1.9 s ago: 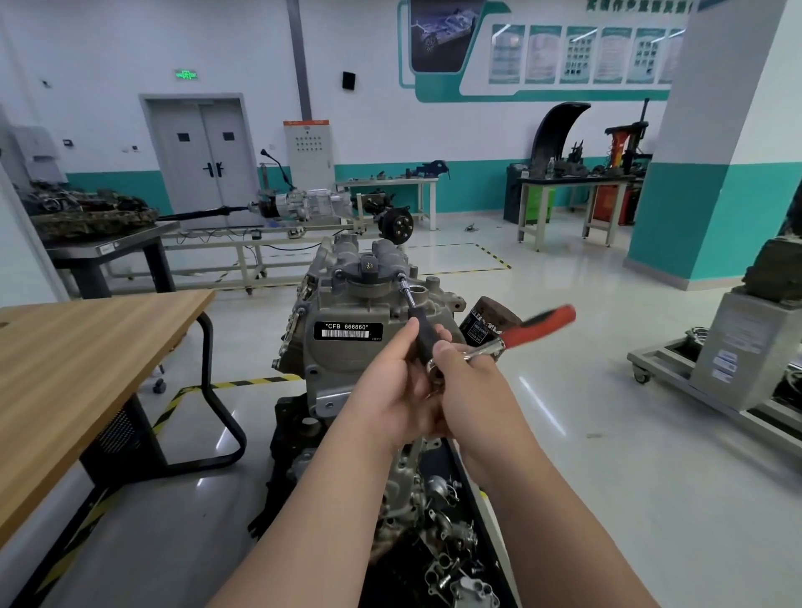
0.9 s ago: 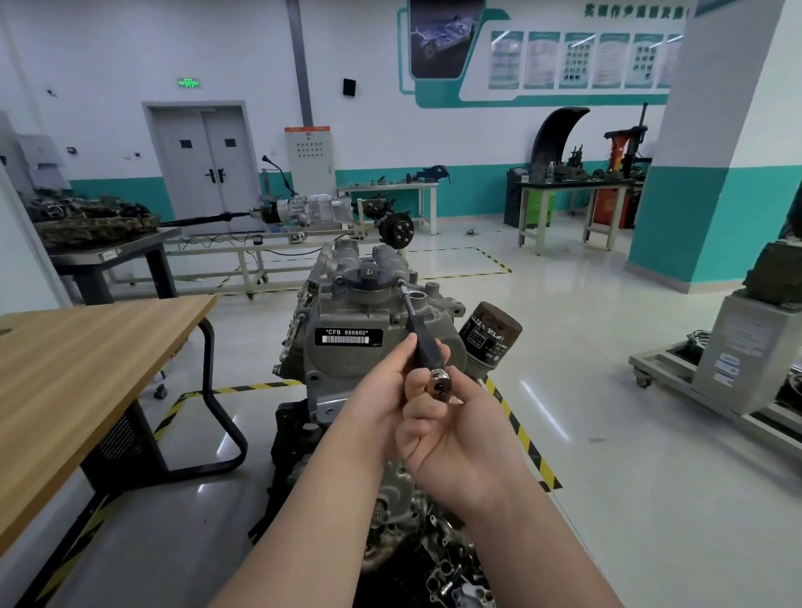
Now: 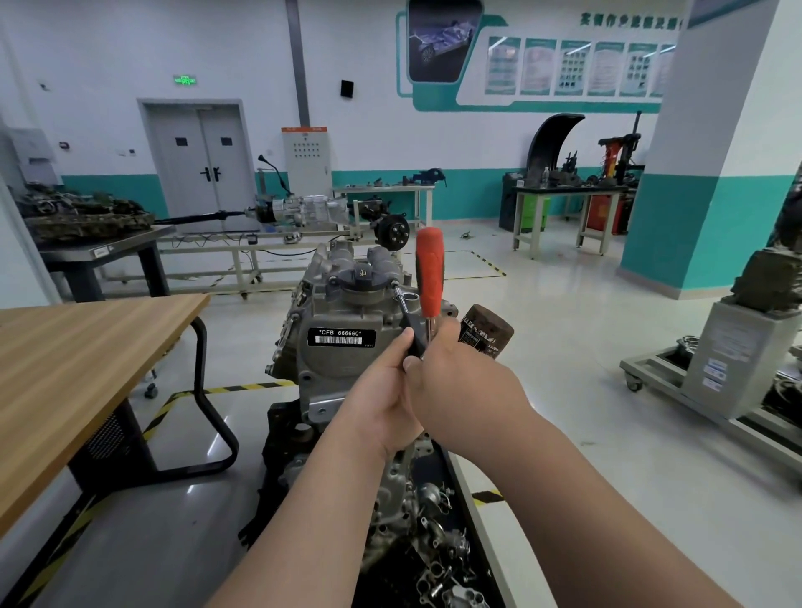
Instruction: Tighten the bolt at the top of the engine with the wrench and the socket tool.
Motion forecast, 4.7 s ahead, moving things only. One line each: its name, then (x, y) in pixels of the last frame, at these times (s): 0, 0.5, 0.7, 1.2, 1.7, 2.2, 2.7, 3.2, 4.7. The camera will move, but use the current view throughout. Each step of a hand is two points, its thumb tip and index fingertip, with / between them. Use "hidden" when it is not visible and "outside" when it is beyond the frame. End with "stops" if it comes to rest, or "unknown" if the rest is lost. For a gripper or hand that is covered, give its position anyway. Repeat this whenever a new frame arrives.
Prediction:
red-handled ratchet wrench: (431, 307) (494, 367) (473, 401) (430, 394) (498, 356) (432, 314) (486, 390) (439, 373) (480, 344)
right hand: (408, 346)/(433, 334) (433, 350)/(406, 363) (433, 358)/(424, 342) (430, 365)/(428, 348) (431, 350)/(412, 372) (405, 350)/(428, 344) (436, 344)/(413, 342) (432, 359)/(437, 343) (409, 352)/(409, 347)

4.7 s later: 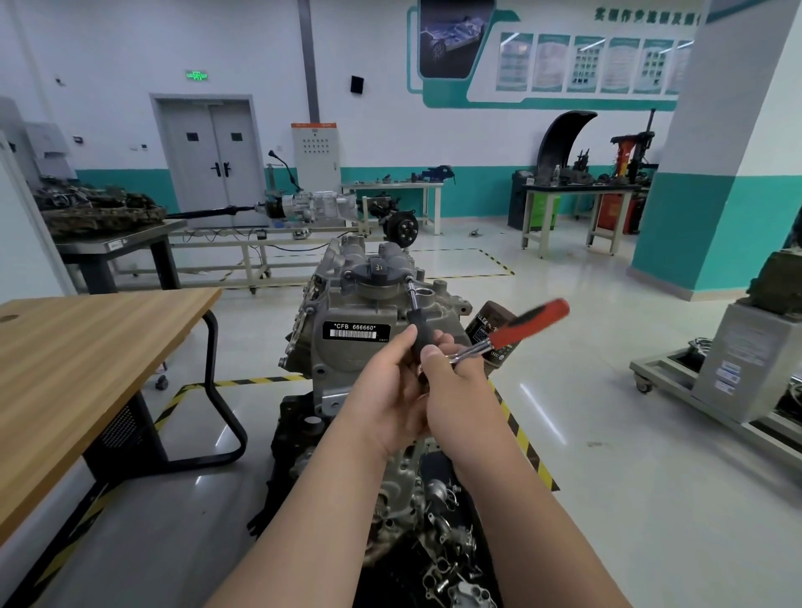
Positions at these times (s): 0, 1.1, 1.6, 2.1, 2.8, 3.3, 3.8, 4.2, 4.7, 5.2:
red-handled ratchet wrench: (497, 340) (448, 383) (514, 333) (425, 273) (429, 269) (471, 353) (473, 355) (518, 327) (438, 301) (496, 320)
black-handled socket driver: (420, 323) (427, 330) (429, 326) (422, 307) (427, 305) (434, 309) (441, 316) (434, 313) (428, 316) (423, 322)
left hand: (422, 327)/(451, 340) (426, 337)/(457, 355) (435, 343)/(459, 349) (430, 317)/(456, 319) (429, 302)/(468, 314) (431, 317)/(446, 358) (441, 319)/(455, 364) (433, 316)/(454, 330) (443, 329)/(461, 332) (417, 320)/(457, 334)
right hand: (425, 346)/(425, 342) (447, 355)/(423, 341) (443, 350)/(454, 367) (417, 334)/(430, 304) (425, 322)/(445, 329) (468, 320)/(435, 347) (473, 320)/(449, 351) (449, 320)/(447, 376) (437, 340)/(470, 358) (427, 337)/(446, 394)

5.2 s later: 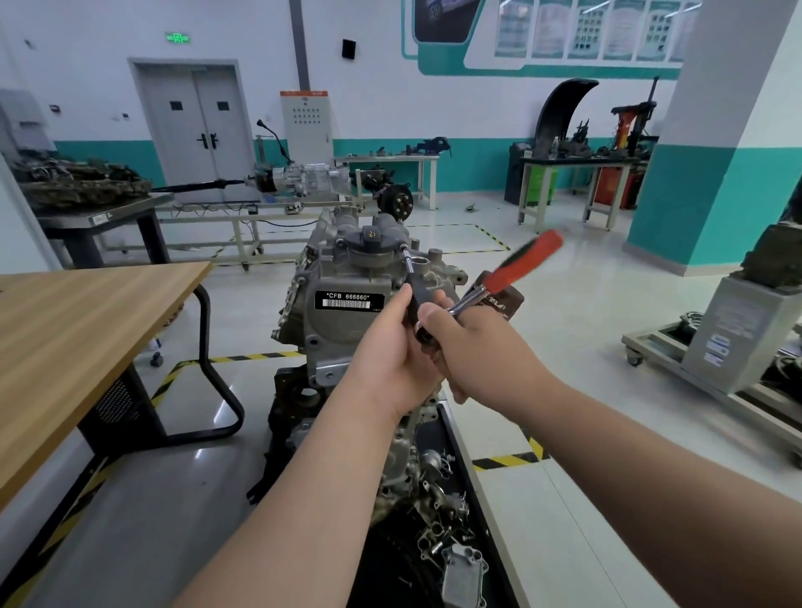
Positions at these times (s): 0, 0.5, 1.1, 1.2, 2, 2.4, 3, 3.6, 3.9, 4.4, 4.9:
red-handled ratchet wrench: (493, 285) (446, 344) (478, 351) (503, 335) (470, 240) (500, 318) (451, 322) (518, 286) (474, 255) (511, 276) (456, 333)
left hand: (411, 288)/(452, 301) (423, 295)/(459, 314) (426, 292)/(465, 306) (430, 293)/(462, 305) (414, 277)/(448, 285) (415, 276)/(467, 290) (427, 284)/(463, 308) (437, 292)/(458, 306) (439, 295)/(465, 304) (427, 282)/(467, 300) (434, 293)/(468, 309)
right hand: (422, 303)/(441, 360) (448, 312)/(422, 341) (452, 304)/(427, 337) (450, 303)/(424, 357) (414, 280)/(452, 326) (447, 283)/(420, 330) (454, 298)/(429, 315) (450, 293)/(471, 367) (434, 297)/(471, 315) (451, 286)/(456, 305) (455, 321)/(450, 305)

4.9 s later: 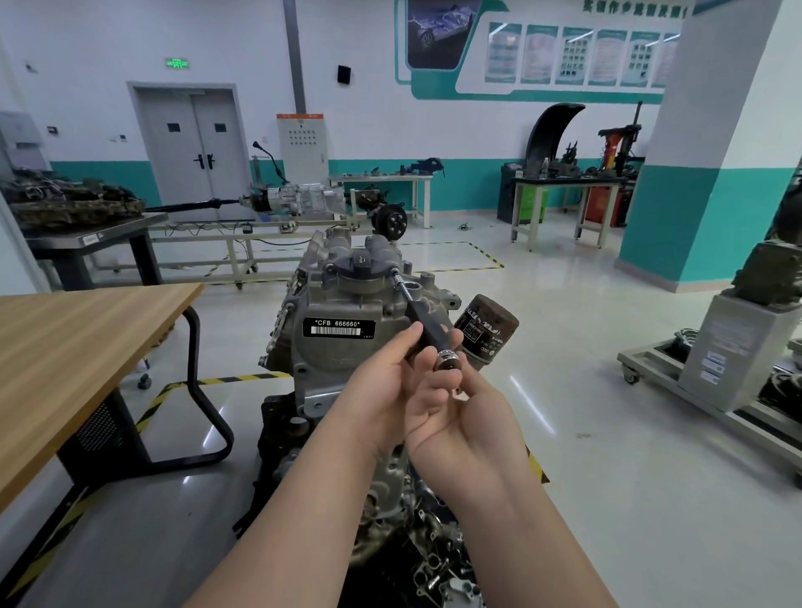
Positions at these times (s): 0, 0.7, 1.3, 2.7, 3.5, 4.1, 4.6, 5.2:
red-handled ratchet wrench: (449, 365) (505, 344) (409, 301) (444, 383) (396, 284) (497, 338) (443, 376) (497, 337)
black-handled socket driver: (422, 320) (416, 321) (413, 323) (421, 323) (402, 308) (410, 319) (417, 321) (409, 319)
left hand: (425, 322)/(460, 338) (420, 325)/(460, 334) (422, 324)/(446, 335) (422, 326)/(451, 336) (423, 315)/(441, 325) (410, 320)/(447, 331) (427, 324)/(461, 346) (416, 323)/(458, 340)
right hand: (447, 352)/(442, 336) (444, 339)/(429, 333) (406, 340)/(424, 321) (448, 346)/(426, 333) (412, 330)/(413, 301) (435, 334)/(414, 329) (444, 357)/(445, 333) (432, 331)/(417, 349)

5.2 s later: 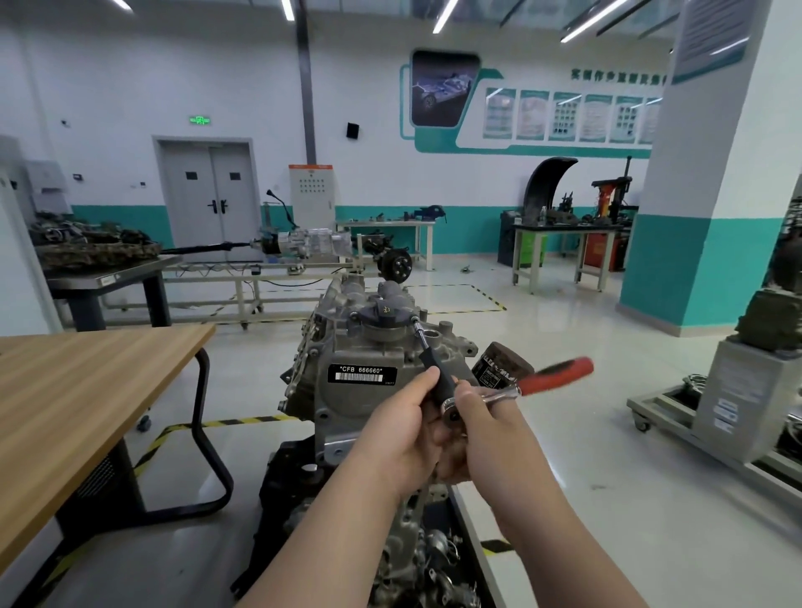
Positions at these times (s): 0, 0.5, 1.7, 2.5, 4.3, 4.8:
red-handled ratchet wrench: (521, 387) (417, 349) (440, 419) (494, 370) hidden hidden
left hand: (440, 371)/(481, 389) (446, 369)/(460, 390) (421, 368)/(455, 387) (432, 372)/(476, 398) (439, 370)/(463, 380) (443, 368)/(464, 372)
right hand: (458, 380)/(444, 397) (443, 395)/(441, 360) (448, 401)/(434, 389) (429, 396)/(450, 395) unknown

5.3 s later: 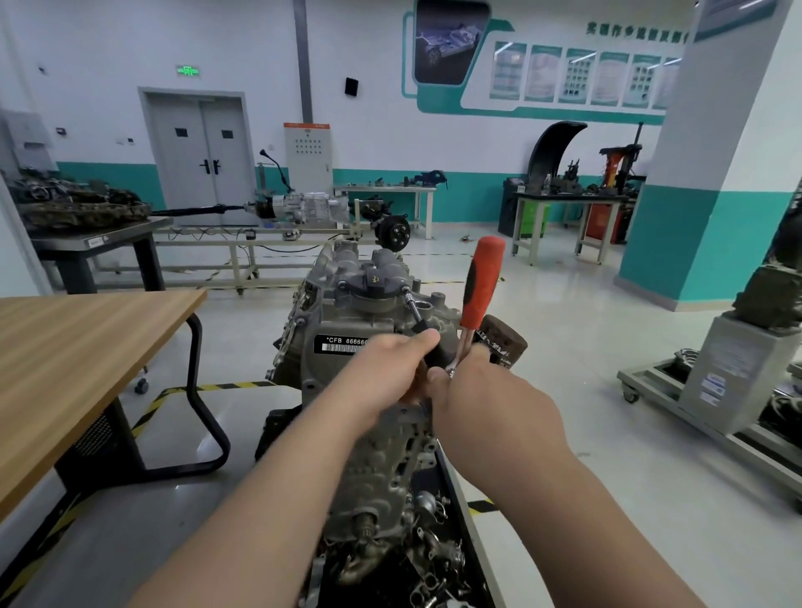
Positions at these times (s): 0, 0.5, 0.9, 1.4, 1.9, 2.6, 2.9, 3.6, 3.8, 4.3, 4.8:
red-handled ratchet wrench: (472, 317) (505, 346) (499, 403) (446, 394) (497, 345) (460, 320) (508, 377) (452, 400) (454, 395) (505, 362) (405, 327)
black-handled socket driver: (426, 336) (418, 339) (429, 341) (424, 348) (417, 347) (415, 343) (427, 350) (425, 344) (428, 345) (418, 352) (413, 362)
left hand: (432, 329)/(440, 362) (415, 284)/(411, 286) (417, 291)/(405, 292) (421, 292)/(408, 285) (423, 293)/(407, 285) (428, 293)/(403, 291) (424, 296)/(407, 297) (424, 275)/(411, 278) (429, 298)/(404, 291) (422, 292)/(401, 291) (414, 291)/(400, 297)
right hand: (437, 358)/(456, 355) (436, 347)/(422, 356) (460, 358)/(427, 369) (451, 366)/(420, 380) (426, 361)/(429, 357) (414, 355)/(421, 350) (445, 368)/(430, 389) (463, 372)/(437, 381) (464, 367)/(434, 375) (438, 361)/(419, 374) (419, 373)/(442, 305)

